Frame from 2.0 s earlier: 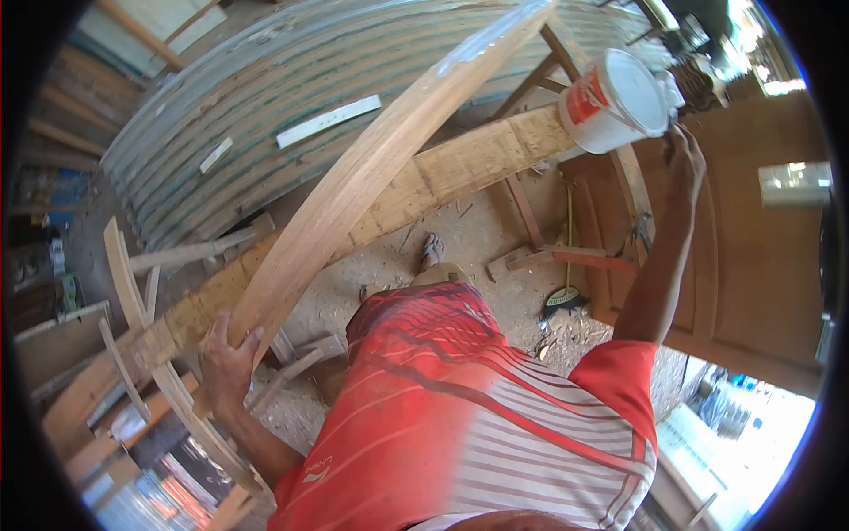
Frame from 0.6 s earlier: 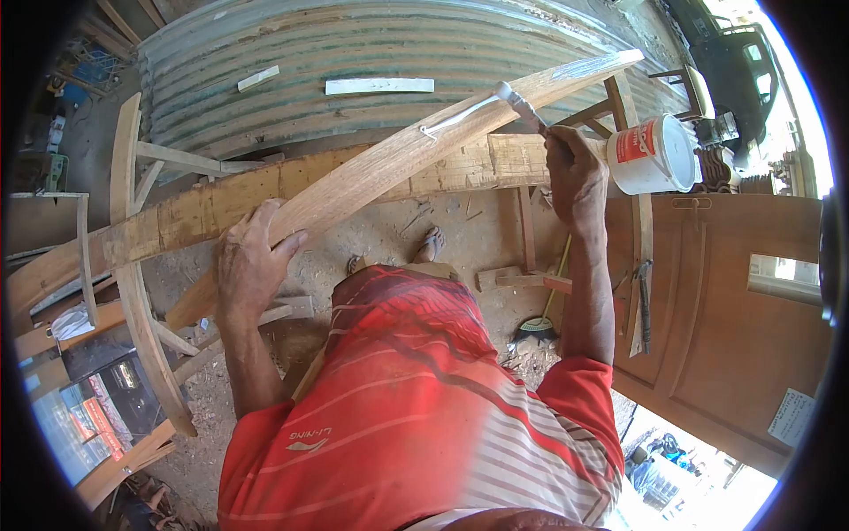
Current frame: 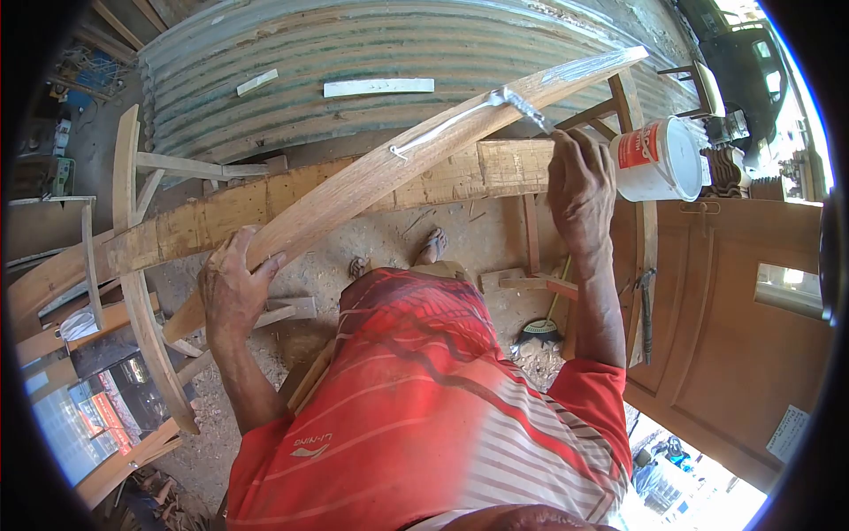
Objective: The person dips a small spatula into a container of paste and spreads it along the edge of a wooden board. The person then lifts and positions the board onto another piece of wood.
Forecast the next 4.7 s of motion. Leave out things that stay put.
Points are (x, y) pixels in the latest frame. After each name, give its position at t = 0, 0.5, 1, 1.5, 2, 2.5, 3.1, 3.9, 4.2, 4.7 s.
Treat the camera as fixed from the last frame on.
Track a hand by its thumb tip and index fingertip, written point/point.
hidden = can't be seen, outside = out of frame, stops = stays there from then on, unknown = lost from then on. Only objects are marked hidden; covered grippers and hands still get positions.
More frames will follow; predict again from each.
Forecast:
long wooden board: (385, 170) (395, 163) (401, 158) (403, 158) (406, 155) (406, 155) (406, 154) (384, 168) (360, 180) (321, 205)
small paste-covered spatula: (528, 110) (518, 115) (554, 95) (522, 109) (579, 88) (595, 87) (590, 90) (503, 110) (436, 145) (353, 195)
left hand: (280, 258)/(252, 231) (278, 258)/(250, 233) (277, 258)/(252, 235) (278, 260)/(251, 234) (277, 259)/(254, 237) (278, 261)/(250, 234) (277, 263)/(249, 235) (276, 257)/(253, 232) (276, 262)/(254, 222) (243, 289)/(224, 249)
right hand: (561, 150)/(561, 134) (547, 152)/(548, 139) (576, 129)/(579, 126) (553, 152)/(555, 134) (597, 121)/(598, 115) (606, 119)/(611, 116) (605, 123)/(607, 118) (539, 146)/(536, 137) (472, 186)/(467, 174) (391, 234)/(382, 219)

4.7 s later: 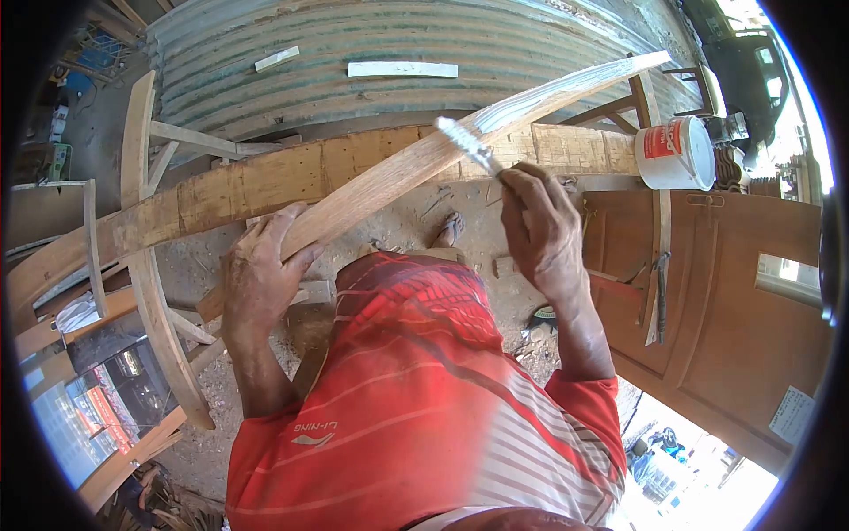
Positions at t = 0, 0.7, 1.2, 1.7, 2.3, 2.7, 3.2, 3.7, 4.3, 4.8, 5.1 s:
long wooden board: (418, 162) (435, 153) (458, 140) (463, 141) (443, 151) (441, 149) (419, 161) (380, 175) (385, 182) (413, 173) (418, 172)
small paste-covered spatula: (475, 150) (534, 123) (609, 96) (571, 106) (511, 139) (609, 83) (469, 153) (495, 130) (512, 147) (529, 131) (500, 140)
left hand: (316, 252)/(295, 205) (314, 247)/(294, 212) (312, 247)/(295, 216) (315, 247)/(297, 213) (310, 250)/(295, 215) (312, 248)/(295, 212) (315, 247)/(297, 203) (252, 290)/(224, 250) (269, 278)/(244, 250) (295, 263)/(273, 237) (297, 265)/(273, 239)
right hand: (509, 191)/(507, 175) (560, 172)/(561, 163) (623, 132)/(624, 127) (606, 136)/(603, 127) (560, 164)/(552, 151) (626, 108)/(622, 104) (504, 202)/(497, 187) (528, 179)/(524, 165) (548, 193)/(545, 180) (552, 178)/(550, 148) (511, 195)/(504, 154)

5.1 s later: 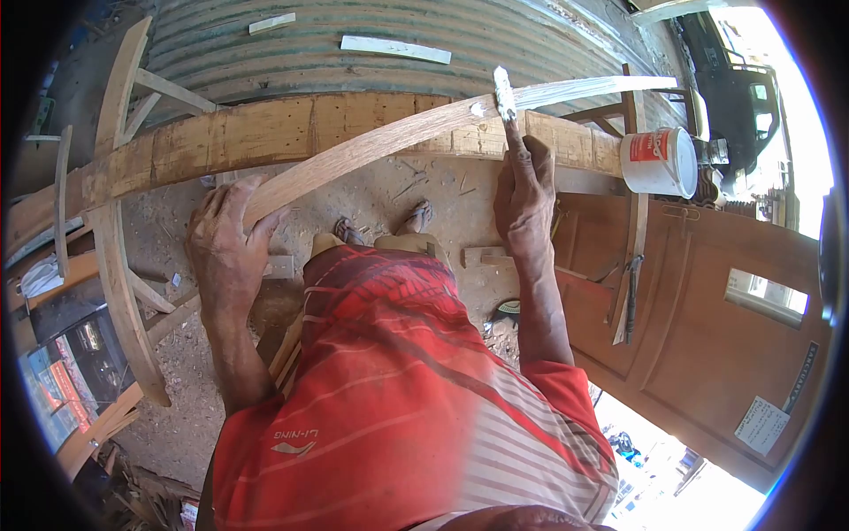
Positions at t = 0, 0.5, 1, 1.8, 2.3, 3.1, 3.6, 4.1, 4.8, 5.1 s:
long wooden board: (422, 127) (423, 123) (413, 127) (416, 115) (420, 115) (422, 114) (413, 116) (411, 117) (429, 112) (419, 121)
small paste-covered spatula: (507, 109) (536, 146) (479, 113) (478, 123) (538, 100) (547, 96) (536, 102) (498, 114) (487, 104) (505, 95)
left hand: (277, 214)/(256, 180) (273, 209)/(252, 173) (273, 209)/(250, 176) (268, 196)/(246, 160) (270, 197)/(247, 161) (269, 198)/(246, 162) (270, 197)/(249, 161) (269, 196)/(249, 160) (269, 194)/(245, 158) (272, 203)/(249, 169)
right hand: (510, 166)/(511, 122) (542, 200)/(545, 174) (493, 150)/(486, 155) (498, 176)/(509, 159) (558, 145)/(561, 131) (571, 143)/(569, 120) (550, 147)/(545, 125) (523, 163)/(518, 137) (450, 135)/(453, 119) (515, 151)/(520, 126)

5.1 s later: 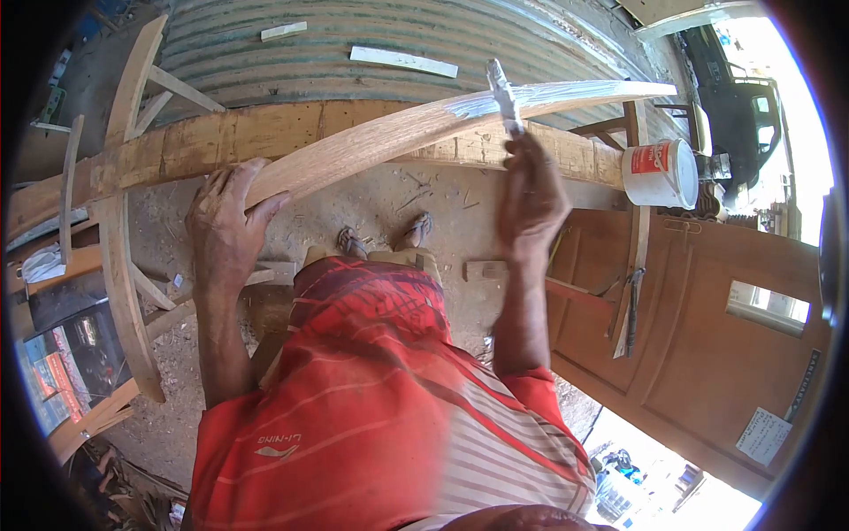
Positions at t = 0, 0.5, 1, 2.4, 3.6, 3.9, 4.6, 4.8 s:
long wooden board: (424, 125) (420, 131) (422, 122) (432, 121) (439, 115) (474, 107) (497, 93) (496, 101)
small paste-covered spatula: (507, 101) (522, 73) (470, 122) (562, 86) (603, 116) (664, 154) (678, 177) (679, 177)
left hand: (279, 198)/(259, 163) (281, 205)/(264, 168) (280, 198)/(260, 159) (272, 198)/(249, 163) (265, 204)/(243, 170) (242, 206)/(223, 180) (260, 202)/(234, 171) (266, 205)/(238, 174)
right hand: (516, 156)/(521, 132) (546, 113)/(532, 85) (510, 180)/(494, 143) (583, 135)/(581, 108) (621, 165)/(614, 153) (660, 187)/(655, 177) (681, 178)/(681, 176) (662, 177)/(662, 177)

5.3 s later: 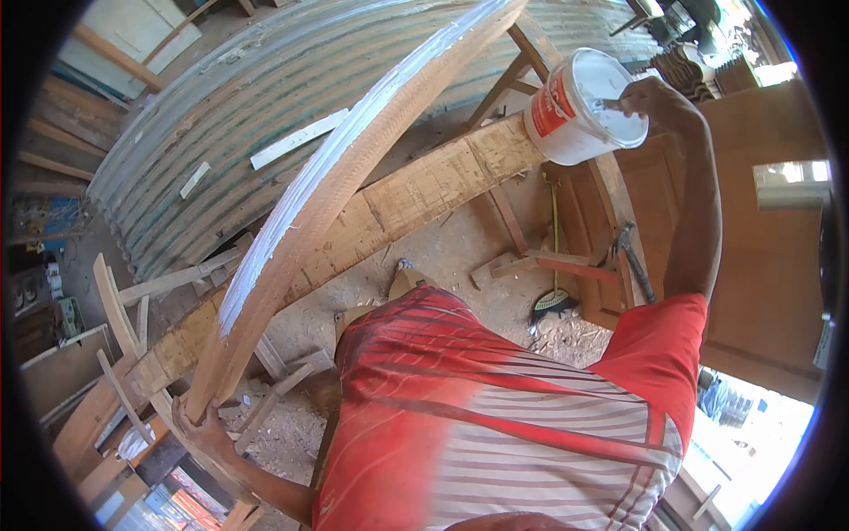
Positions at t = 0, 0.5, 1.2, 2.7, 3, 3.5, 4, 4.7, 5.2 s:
long wooden board: (332, 173) (294, 238) (219, 352) (286, 244) (318, 191) (327, 190) (320, 190) (223, 358) (204, 387)
small paste-covered spatula: (609, 105) (477, 193) (221, 383) (632, 104) (597, 101) (615, 98) (635, 95) (246, 368) (216, 387)
left hand: (209, 404)/(182, 400) (215, 409)/(188, 404) (216, 410)/(195, 406) (184, 424)/(194, 409) (176, 421)/(187, 409) (181, 424)/(188, 408) (184, 422)/(184, 402) (186, 418)/(198, 406) (188, 419)/(197, 411)
right hand: (624, 106)/(623, 110) (667, 136)/(652, 121) (247, 410)/(243, 393) (643, 125)/(646, 115) (602, 98)/(603, 100) (589, 102)/(582, 102) (657, 117)/(650, 115) (280, 403)/(277, 385) (250, 411)/(234, 405)

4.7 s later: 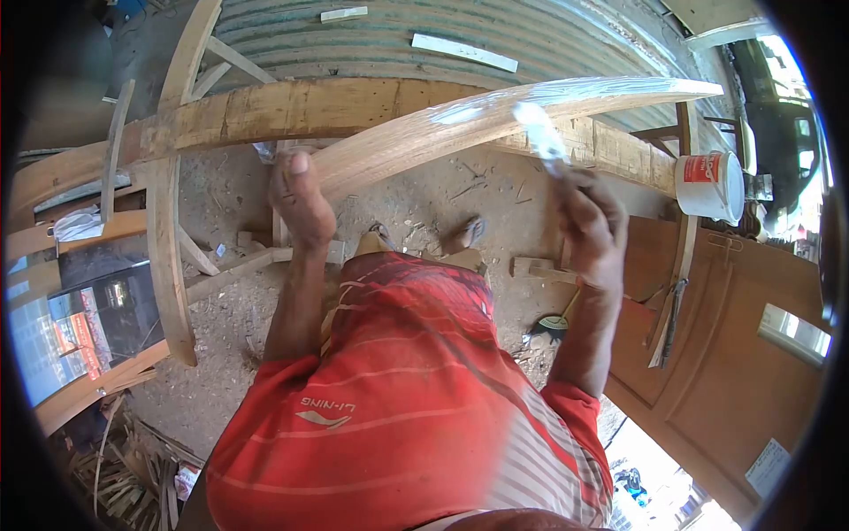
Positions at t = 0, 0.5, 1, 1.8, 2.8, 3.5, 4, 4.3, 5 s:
long wooden board: (484, 117) (462, 116) (469, 116) (475, 116) (478, 113) (474, 112) (474, 109) (473, 113) (484, 110)
small paste-covered spatula: (545, 141) (499, 126) (470, 141) (541, 116) (538, 130) (517, 112) (474, 134) (494, 79) (491, 129)
right hand: (575, 195)/(556, 181) (518, 183)/(519, 159) (502, 190)/(502, 168) (558, 161)/(559, 141) (558, 167)/(554, 151) (532, 166)/(532, 144) (503, 177)/(503, 151) (511, 125)/(513, 111) (518, 179)/(516, 154)

